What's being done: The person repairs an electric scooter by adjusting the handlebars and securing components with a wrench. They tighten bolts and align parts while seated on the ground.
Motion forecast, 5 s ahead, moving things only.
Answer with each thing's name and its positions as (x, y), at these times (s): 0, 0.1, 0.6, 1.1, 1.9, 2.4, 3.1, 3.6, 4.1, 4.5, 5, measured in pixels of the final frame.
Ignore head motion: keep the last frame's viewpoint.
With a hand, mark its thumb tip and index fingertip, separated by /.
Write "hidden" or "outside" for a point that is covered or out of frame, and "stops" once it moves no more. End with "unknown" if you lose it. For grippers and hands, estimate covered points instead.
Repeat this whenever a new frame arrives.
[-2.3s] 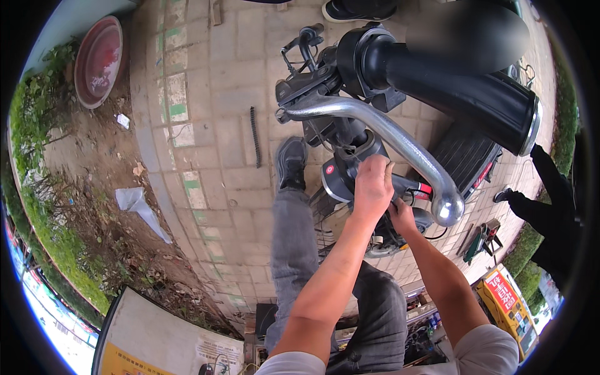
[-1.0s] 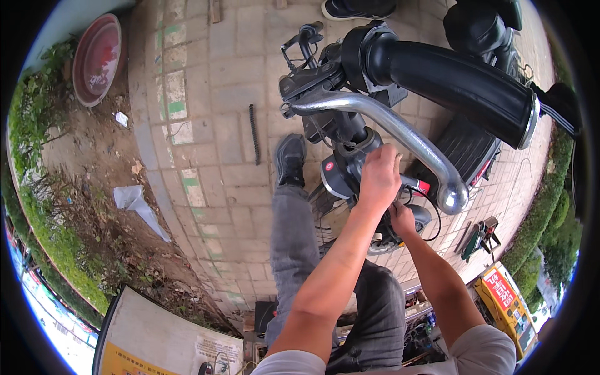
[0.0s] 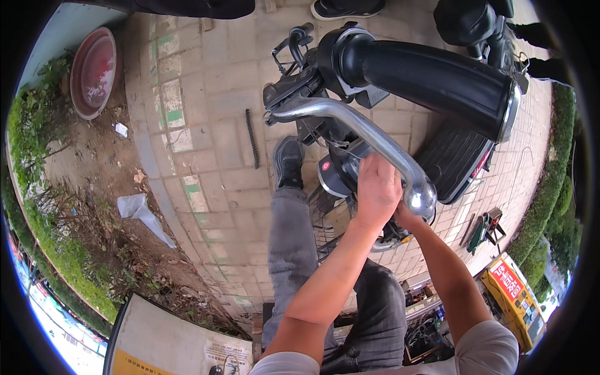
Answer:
black brake cable: hidden hidden (385, 192) (399, 194) (320, 132) (313, 114) (325, 113) (295, 104) (326, 164) (329, 166) (320, 190)
left hand: (400, 165)/(397, 163) (394, 164)/(389, 163) (319, 191)/(313, 185) (314, 156)/(296, 127) (318, 137)/(307, 117) (334, 140)/(322, 134) (329, 133)/(327, 125) (261, 122)/(264, 107) (257, 114)/(258, 100) (260, 83)/(257, 83) (230, 77)/(235, 76)
right hand: (388, 201)/(390, 200) (392, 205)/(394, 204) (384, 202)/(388, 200) outside (348, 267)/(343, 262) (394, 197)/(387, 196) (386, 177)/(382, 179) (388, 177)/(387, 184) (258, 128)/(270, 120) (259, 113)/(267, 115) (364, 177)/(376, 172)

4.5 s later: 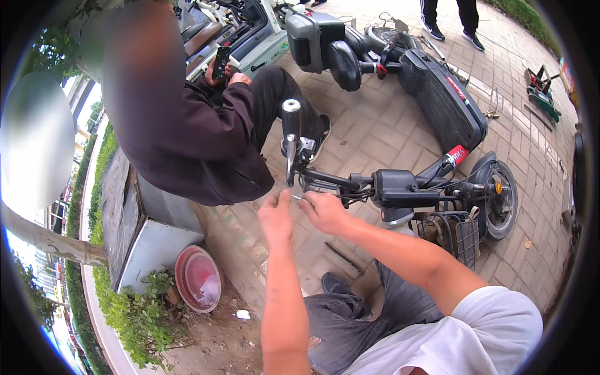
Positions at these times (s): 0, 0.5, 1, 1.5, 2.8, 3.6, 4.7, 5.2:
black brake cable: (345, 195) (334, 197) (318, 198) (308, 195) (346, 216) (345, 217) (335, 216) (340, 213)
left hand: (284, 190)/(287, 194) (275, 200)/(279, 201) (269, 193)/(275, 195) (247, 193)/(256, 194) (285, 197)/(281, 188) (294, 203)/(286, 189) (302, 133)/(290, 136) (298, 133)/(284, 134)
right hand: (297, 204)/(306, 206) (382, 186)/(386, 177) (423, 190)/(428, 187) (387, 190)/(388, 184) (289, 202)/(286, 214) (297, 211)/(294, 224) (290, 215)/(292, 226) (290, 202)/(290, 216)

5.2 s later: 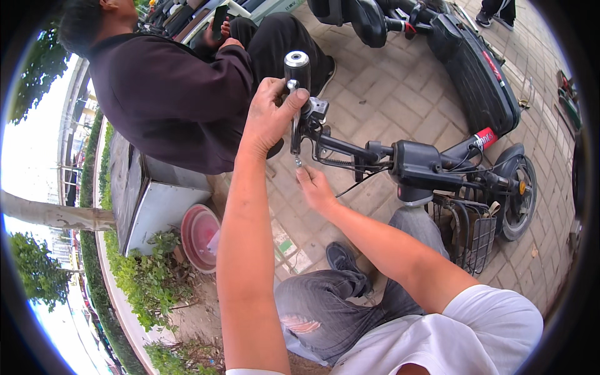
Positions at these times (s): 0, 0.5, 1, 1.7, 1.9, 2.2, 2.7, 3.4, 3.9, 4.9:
black brake cable: (352, 187) (351, 187) (357, 189) (346, 189) (343, 188) (341, 186) (340, 183) (341, 183) (338, 166) (338, 163)
silver brake lever: (295, 117) (295, 116) (291, 139) (291, 132) stops
left hand: (308, 90)/(293, 89) (306, 92)/(294, 89) (304, 144)/(286, 96) (306, 158)/(299, 151) (307, 158)/(298, 151) (310, 152)/(302, 148) (313, 154)/(303, 151) (314, 155)/(309, 150) (307, 158)/(299, 151) (311, 156)/(308, 157)
right hand: (297, 167)/(297, 182) (297, 164)/(299, 184) (298, 164)/(303, 189) (300, 162)/(294, 171) (294, 170)/(294, 173) (294, 173)/(297, 168) (296, 171)/(301, 168) (296, 170)/(301, 167) (298, 158)/(300, 156) (308, 171)/(311, 169)

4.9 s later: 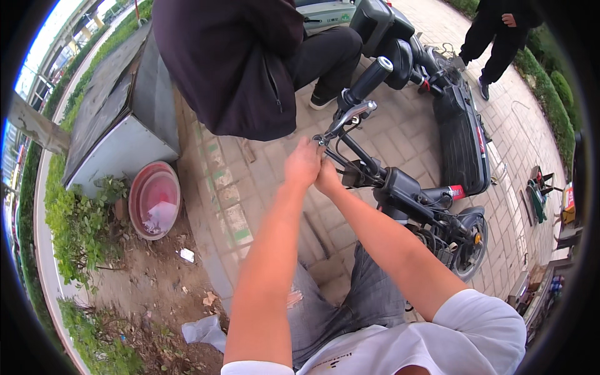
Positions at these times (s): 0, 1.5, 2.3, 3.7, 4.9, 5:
black brake cable: (339, 165) (343, 166) (327, 181) (313, 183) (324, 173) (335, 168)
left hand: (322, 148)/(317, 149) (320, 149)/(318, 147) (325, 145)/(318, 142) (305, 174)/(309, 182) (334, 166)/(337, 173) (346, 166)/(346, 175)
right hand: (307, 163)/(309, 162) (309, 167)/(309, 161) (402, 92)/(405, 82) (422, 208)/(424, 201) (433, 209)/(437, 210) (431, 210)/(435, 210)

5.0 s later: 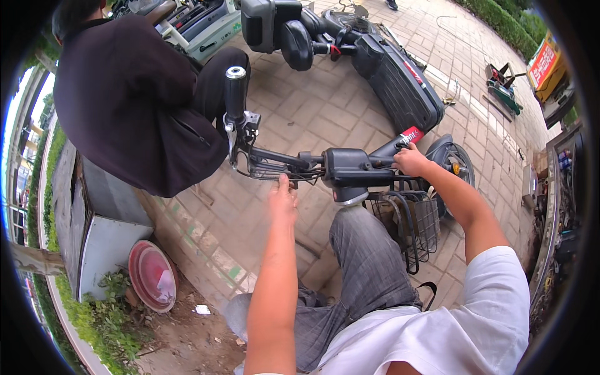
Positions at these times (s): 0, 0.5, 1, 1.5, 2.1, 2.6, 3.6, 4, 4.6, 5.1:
black brake cable: (276, 179) (280, 179) (286, 179) (288, 181) (294, 181) (293, 176) (299, 170) stops
left hand: (280, 175)/(285, 182) (288, 178)/(288, 184) (316, 184)/(316, 187) (310, 180)/(312, 181) (321, 180)/(319, 178) (329, 178)/(325, 176) (327, 176)/(326, 177) (326, 177)/(326, 178) (330, 176)/(333, 176) (330, 174)/(327, 172)
right hand: (393, 167)/(398, 164) (396, 167)/(402, 165) (383, 169)/(387, 168) (382, 169)/(389, 169) (385, 166)/(389, 165) (338, 171)/(333, 168) (338, 169)/(338, 167) (338, 172)/(345, 172) (338, 174)/(347, 171) (334, 179)/(343, 172)

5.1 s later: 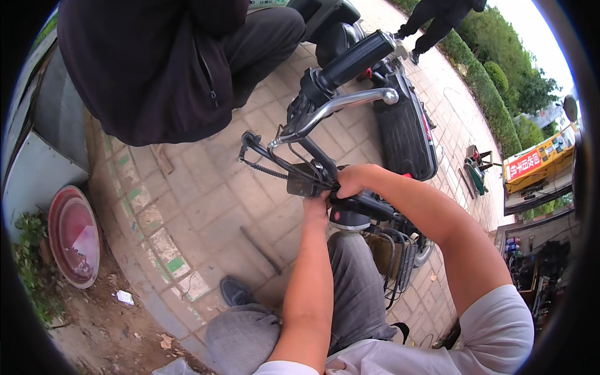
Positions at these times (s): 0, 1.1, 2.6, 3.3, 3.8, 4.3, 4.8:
black brake cable: (298, 172) (303, 171) (267, 172) stops
left hand: (328, 189)/(325, 186) (328, 188)/(327, 190) (259, 147)/(244, 165) (262, 148)/(257, 161) (252, 145)/(246, 159) (267, 152)/(260, 162) (266, 155)/(266, 160)
right hand: (341, 198)/(347, 193) (340, 199)/(345, 191) (330, 234)/(329, 223) (386, 206)/(390, 205) (380, 197)/(387, 198) (399, 198)/(396, 202) (393, 194)/(390, 199)

